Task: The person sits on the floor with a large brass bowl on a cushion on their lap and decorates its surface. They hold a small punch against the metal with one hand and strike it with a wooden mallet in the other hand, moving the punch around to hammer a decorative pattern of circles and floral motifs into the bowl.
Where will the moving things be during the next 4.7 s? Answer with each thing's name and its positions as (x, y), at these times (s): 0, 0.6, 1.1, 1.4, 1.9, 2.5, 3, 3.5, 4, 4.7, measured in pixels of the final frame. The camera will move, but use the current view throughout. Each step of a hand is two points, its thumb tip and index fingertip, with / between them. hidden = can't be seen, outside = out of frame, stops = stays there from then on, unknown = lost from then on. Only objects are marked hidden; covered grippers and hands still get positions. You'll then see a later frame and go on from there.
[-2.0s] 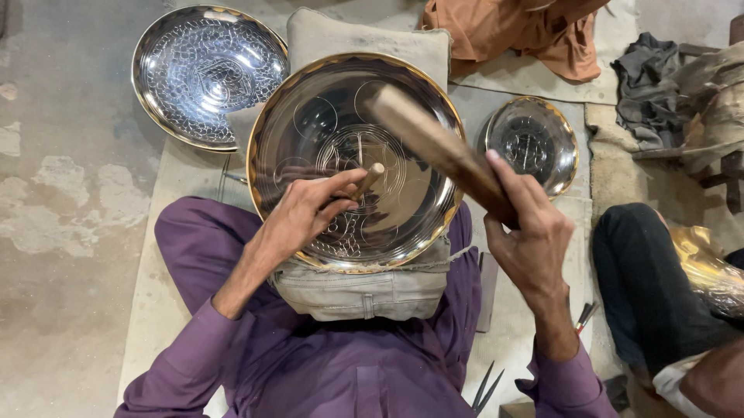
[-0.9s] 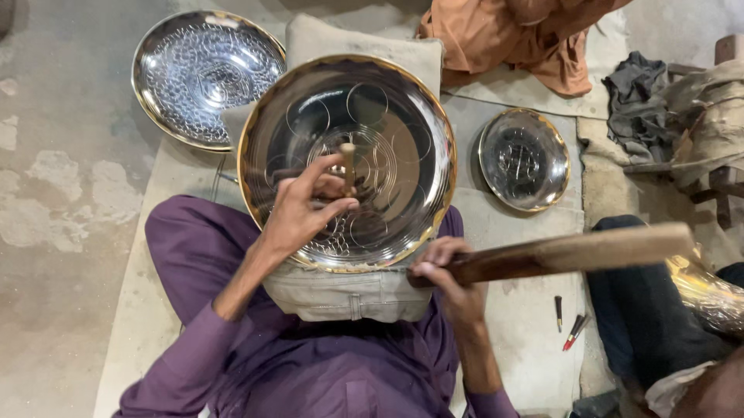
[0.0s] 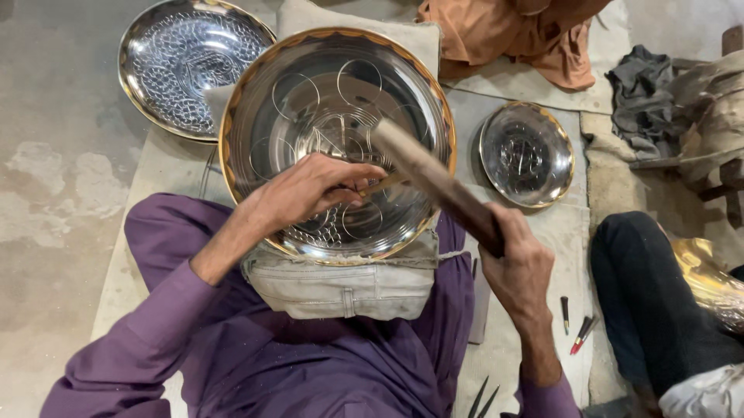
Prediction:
long wooden mallet: (439, 186) (427, 85) (398, 113) (455, 140) (459, 163) (447, 192) (446, 221) (466, 194) (449, 136) (375, 125)
small punch tool: (381, 185) (357, 158) (356, 156) (386, 170) (389, 173) (397, 195) (394, 213) (390, 192) (375, 171) (342, 167)
left hand: (361, 203)/(387, 168) (355, 186)/(353, 145) (360, 185)/(358, 146) (369, 196)/(386, 156) (369, 201)/(391, 164) (370, 209)/(398, 181) (365, 207)/(399, 197) (361, 205)/(391, 180) (357, 197)/(370, 160) (345, 194)/(338, 156)
right hand: (481, 238)/(494, 203) (479, 186)/(466, 107) (476, 184)/(449, 112) (466, 205)/(485, 174) (476, 217)/(486, 193) (463, 240)/(475, 216) (454, 242)/(465, 230) (458, 231)/(473, 209) (469, 191)/(479, 165) (445, 158)/(422, 103)

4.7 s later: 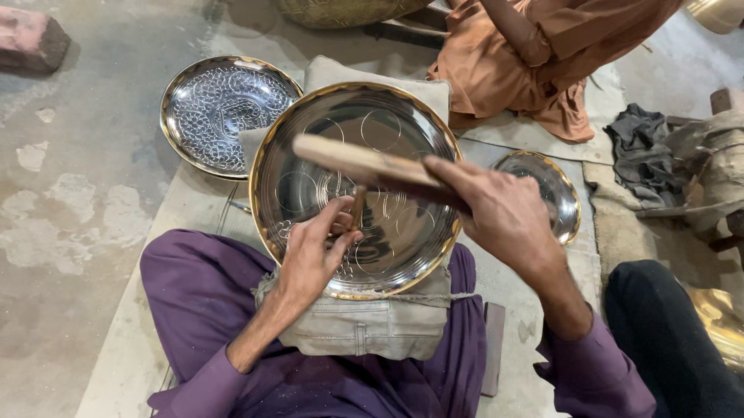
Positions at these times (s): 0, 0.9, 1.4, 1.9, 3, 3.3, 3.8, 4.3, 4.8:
long wooden mallet: (389, 171) (432, 189) (428, 212) (445, 235) (468, 183) (423, 216) (399, 194) (378, 160) (382, 161)
small punch tool: (357, 209) (386, 222) (384, 225) (399, 243) (382, 228) (378, 231) (358, 223) (342, 223) (357, 221)
left hand: (359, 234)/(353, 199) (371, 244)/(384, 208) (371, 248)/(387, 212) (372, 255)/(400, 230) (363, 252)/(379, 213) (362, 251)/(377, 215) (358, 249)/(354, 211) (352, 248)/(339, 217) (362, 248)/(355, 209)
right hand: (455, 202)/(433, 152) (480, 249)/(478, 200) (479, 258)/(484, 221) (467, 286)/(482, 256) (467, 263)/(493, 213) (481, 260)/(477, 211) (465, 230)/(451, 182) (448, 217)/(421, 165) (448, 218)/(443, 163)

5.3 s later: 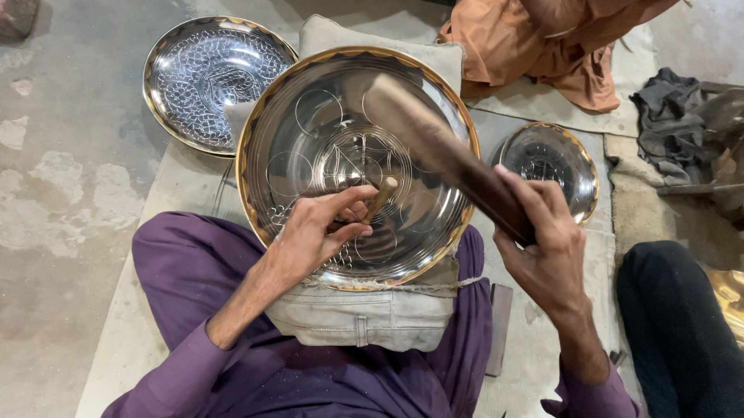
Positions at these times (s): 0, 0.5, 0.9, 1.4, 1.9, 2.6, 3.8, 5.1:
long wooden mallet: (452, 159) (420, 164) (427, 192) (449, 217) (455, 223) (426, 181) (399, 153) (415, 125)
small punch tool: (378, 202) (377, 203) (383, 213) (396, 228) (398, 237) (367, 204) (353, 204) (365, 205)
left hand: (368, 230)/(375, 187) (368, 232)/(376, 189) (370, 236)/(383, 193) (370, 246)/(402, 212) (371, 246)/(402, 223) (359, 234)/(361, 192) (360, 232)/(349, 187) (364, 236)/(361, 192)
right hand: (500, 226)/(505, 167) (485, 214)/(473, 158) (485, 228)/(481, 180) (483, 260)/(496, 231) (477, 270)/(492, 239) (491, 223)/(477, 173) (473, 191)/(446, 135) (473, 198)/(463, 138)

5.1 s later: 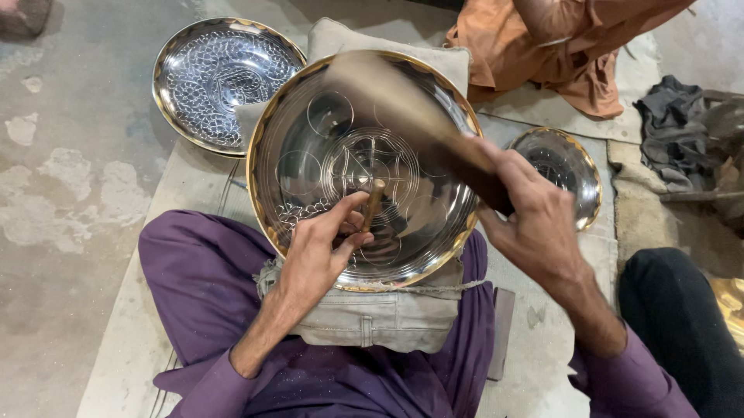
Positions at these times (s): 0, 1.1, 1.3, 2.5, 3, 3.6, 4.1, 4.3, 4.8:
long wooden mallet: (423, 128) (457, 235) (477, 265) (405, 146) (395, 133) (420, 187) (434, 200) (461, 167) (483, 240)
small punch tool: (371, 207) (405, 237) (409, 252) (358, 204) (354, 208) (363, 219) (374, 219) (382, 221) (397, 234)
left hand: (370, 237)/(368, 193) (376, 255)/(407, 220) (373, 255)/(411, 232) (360, 235)/(353, 196) (363, 237)/(349, 197) (364, 242)/(358, 201) (371, 249)/(372, 205) (374, 256)/(379, 212) (375, 262)/(393, 222)
right hand: (479, 201)/(470, 141) (487, 277)/(499, 247) (482, 293)/(496, 263) (486, 198)/(460, 138) (470, 198)/(451, 140) (478, 212)/(449, 157) (491, 237)/(476, 178) (492, 249)/(485, 198) (490, 289)/(499, 238)

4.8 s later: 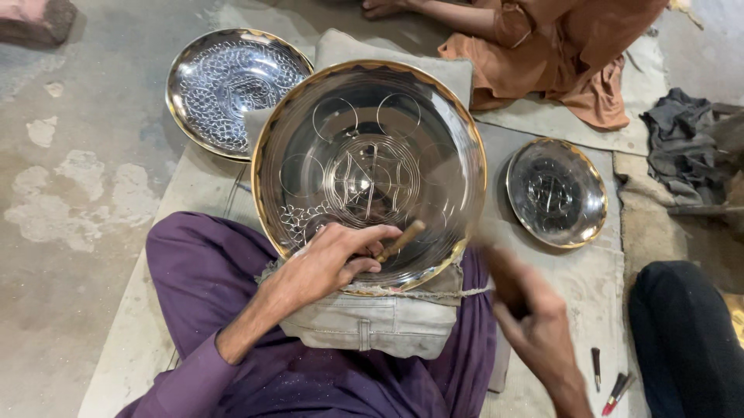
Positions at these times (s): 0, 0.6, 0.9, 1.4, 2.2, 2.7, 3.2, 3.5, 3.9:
long wooden mallet: (486, 250) (477, 295) (584, 349) (537, 218) (416, 175) (396, 161) (455, 199) (425, 179) (439, 191)
small punch tool: (400, 242) (405, 262) (380, 213) (392, 225) (354, 221) (349, 224) (367, 221) stops
left hand: (377, 268)/(396, 230) (374, 270)/(410, 246) (366, 244)/(376, 200) (375, 249)/(393, 211) (364, 251)/(352, 210) (365, 254)/(348, 217) (369, 252)/(362, 210) (367, 254)/(361, 212) (371, 254)/(368, 211)
right hand: (492, 299)/(502, 248) (481, 336)/(506, 306) (487, 332)/(513, 319) (515, 282)/(545, 243) (490, 215)/(463, 160) (474, 210)/(445, 149) (503, 227)/(478, 175) (495, 220)/(474, 170) (490, 229)/(464, 174)

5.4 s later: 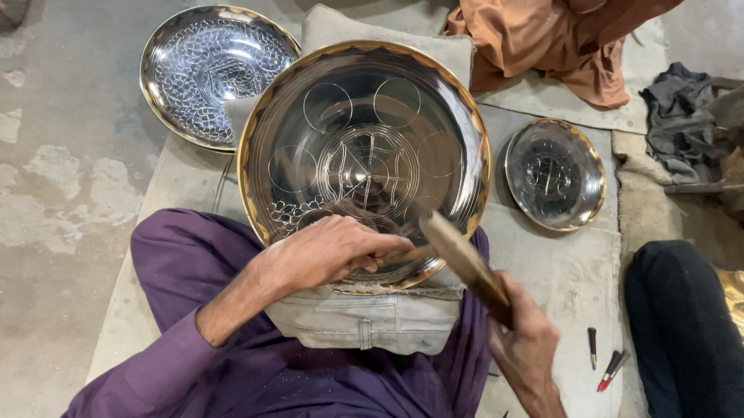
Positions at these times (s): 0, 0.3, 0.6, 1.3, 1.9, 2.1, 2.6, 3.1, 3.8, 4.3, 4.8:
long wooden mallet: (470, 268) (480, 242) (522, 164) (450, 185) (444, 197) (464, 211) (470, 250) (472, 281) (558, 289) (459, 170) (462, 163)
small punch tool: (403, 255) (399, 239) (374, 223) (344, 226) (374, 226) (389, 234) (396, 244) (405, 268) (352, 218) (353, 218) (342, 225)
left hand: (376, 268)/(414, 243) (372, 260)/(397, 224) (366, 257)/(371, 212) (357, 256)/(339, 217) (372, 262)/(373, 216) (375, 266)/(386, 221) (378, 267)/(397, 224) (370, 277)/(408, 253) (364, 251)/(351, 209) (361, 250)/(347, 208) (360, 251)/(338, 213)
right hand: (494, 305)/(507, 275) (506, 286)/(517, 252) (509, 246)/(521, 198) (475, 195)/(446, 164) (508, 232)/(478, 178) (515, 264)/(507, 205) (510, 297)/(516, 246) (494, 323)/(512, 294) (480, 310)/(490, 292) (511, 218)/(500, 160) (490, 179)/(456, 138)

